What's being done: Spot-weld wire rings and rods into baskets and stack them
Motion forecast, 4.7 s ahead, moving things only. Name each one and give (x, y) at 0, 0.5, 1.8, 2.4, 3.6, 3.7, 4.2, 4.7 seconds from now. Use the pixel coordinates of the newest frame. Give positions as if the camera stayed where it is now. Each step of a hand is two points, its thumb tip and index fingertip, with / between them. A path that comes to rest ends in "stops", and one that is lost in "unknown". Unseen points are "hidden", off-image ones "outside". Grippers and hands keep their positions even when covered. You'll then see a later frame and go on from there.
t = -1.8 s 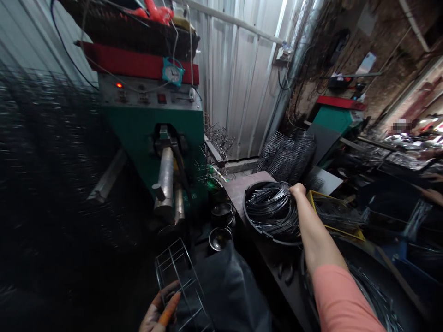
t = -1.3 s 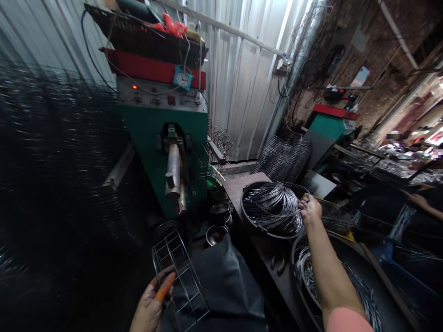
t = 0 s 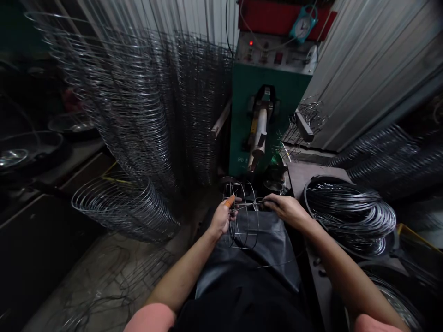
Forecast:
round wire basket frame: (242, 214) (236, 216) (238, 195) (241, 187) (241, 188) (242, 187) (241, 186) (240, 180)
curved wire handle: (260, 207) (251, 209) (263, 189) (261, 181) (261, 178) (260, 177) (262, 174) (261, 172)
left hand: (235, 195)/(241, 200) (237, 203)/(233, 210) (238, 184)/(234, 187) (241, 177)/(237, 179) (243, 174)/(238, 175) (243, 174)/(238, 176) (245, 173)/(240, 175) (243, 170)/(240, 171)
right hand: (265, 203)/(262, 203) (255, 205)/(251, 206) (272, 181)/(269, 182) (268, 175)/(266, 176) (265, 173)/(264, 170) (256, 181)/(255, 176) (271, 178)/(267, 178) (269, 177)/(266, 177)

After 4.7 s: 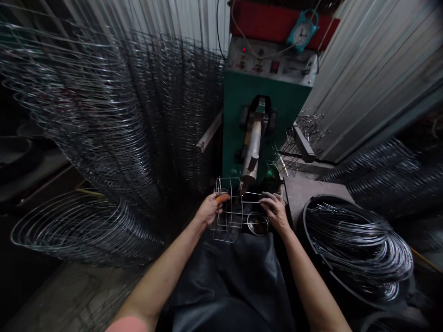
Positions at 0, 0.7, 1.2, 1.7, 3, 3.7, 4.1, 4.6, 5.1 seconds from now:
round wire basket frame: (227, 209) (229, 206) (225, 208) (203, 252) (196, 262) (216, 255) (219, 251) (226, 232) (234, 218)
curved wire handle: (253, 197) (253, 192) (253, 199) (245, 235) (247, 207) (261, 239) (261, 233) (260, 219) (261, 199)
left hand: (230, 197)/(227, 196) (231, 190)/(228, 191) (228, 199)/(225, 198) (198, 241)/(198, 237) (182, 226)/(191, 225) (199, 276)/(204, 250) (219, 272)/(213, 243) (229, 236)/(220, 224) (236, 208)/(226, 204)
right hand: (262, 203)/(259, 202) (262, 195)/(259, 196) (261, 204)/(258, 205) (263, 237)/(260, 226) (262, 305)/(251, 299) (270, 239)/(265, 234) (255, 242)/(254, 236) (260, 215)/(263, 213) (260, 194)/(263, 195)

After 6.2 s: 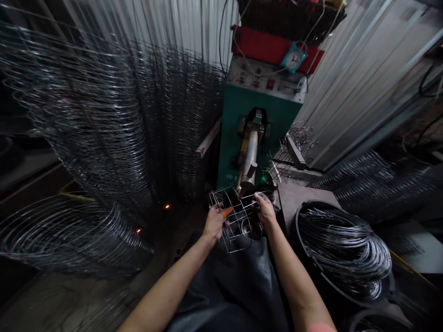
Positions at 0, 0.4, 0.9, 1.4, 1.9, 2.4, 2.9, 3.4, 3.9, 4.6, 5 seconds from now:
round wire basket frame: (230, 219) (230, 215) (228, 210) (228, 211) (230, 220) (231, 215) (210, 237) outside outside outside (228, 313)
curved wire handle: (255, 202) (255, 199) (250, 194) (249, 194) (253, 203) (254, 203) (258, 210) (264, 253) (255, 192) (234, 208) (237, 200)
left hand: (233, 207)/(223, 204) (232, 206)/(222, 203) (229, 200)/(218, 198) (229, 199)/(220, 198) (233, 207)/(222, 203) (233, 206)/(223, 202) (193, 233)/(194, 223) (172, 235)/(184, 217) (231, 208)/(237, 192) (225, 214)/(229, 211) (227, 206)/(234, 202)
right hand: (254, 193)/(257, 194) (255, 190)/(256, 190) (250, 185)/(252, 186) (250, 187)/(252, 187) (255, 194)/(258, 195) (256, 194)/(259, 195) (279, 230)/(284, 222) (287, 264)/(279, 248) (276, 206)/(271, 199) (248, 217)/(244, 209) (250, 210)/(243, 203)

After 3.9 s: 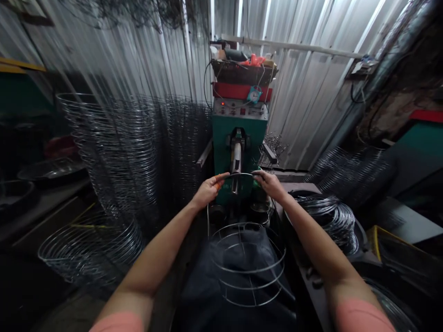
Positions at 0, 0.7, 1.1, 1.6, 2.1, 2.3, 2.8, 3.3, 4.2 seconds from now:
round wire basket frame: (248, 264) (234, 283) (238, 271) (239, 266) (238, 264) (238, 264) (241, 261) (241, 260) (236, 290)
curved wire handle: (239, 174) (231, 198) (232, 193) (233, 191) (234, 191) (234, 191) (234, 191) (233, 192) (237, 201)
left hand: (226, 184)/(229, 177) (224, 200)/(227, 199) (225, 196)/(230, 194) (227, 193)/(230, 192) (227, 193)/(231, 192) (227, 193)/(231, 192) (227, 193)/(230, 192) (220, 190)/(221, 200) (195, 268)/(199, 293)
right hand: (253, 179)/(251, 179) (242, 203)/(239, 199) (243, 198)/(238, 195) (242, 195)/(238, 195) (241, 195)/(238, 196) (242, 195)/(239, 196) (242, 193)/(242, 197) (250, 199)/(249, 205) (262, 214)/(256, 218)

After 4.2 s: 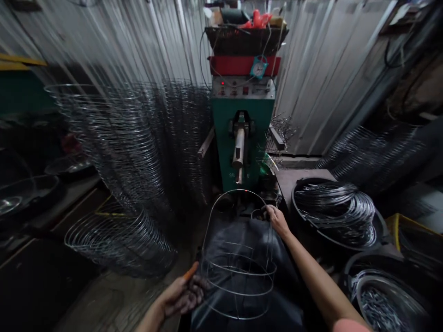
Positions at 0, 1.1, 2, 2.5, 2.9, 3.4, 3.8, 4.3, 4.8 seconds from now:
round wire basket frame: (239, 279) hidden hidden (225, 227) (222, 221) (221, 216) (221, 211) stops
curved wire handle: (240, 191) hidden hidden (247, 199) (245, 195) (239, 189) (237, 185) (234, 185) (232, 186)
short metal rod: hidden hidden hidden (252, 203) (248, 197) (243, 187) (239, 182) (238, 180) (235, 180)
right hand: (267, 205)/(261, 208) (377, 311)/(377, 312) (303, 242)/(300, 241) (252, 200)/(252, 206) (249, 195)/(249, 202) (244, 187)/(245, 193) (242, 182)/(243, 187) (244, 190)/(243, 193) (242, 208)/(240, 212)

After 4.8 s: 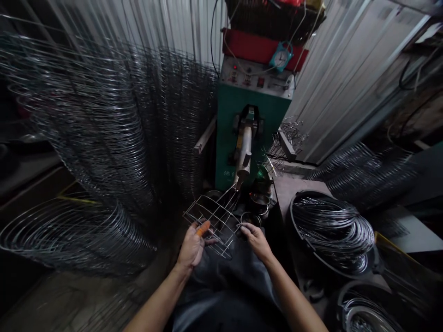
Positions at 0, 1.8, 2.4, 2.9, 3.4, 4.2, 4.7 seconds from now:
round wire basket frame: (213, 225) hidden (211, 228) (212, 249) (216, 249) (210, 254) (221, 262)
curved wire handle: (231, 196) hidden hidden (246, 216) (247, 213) (240, 215) (240, 217)
short metal rod: hidden hidden hidden hidden (256, 217) (241, 215) (247, 216)

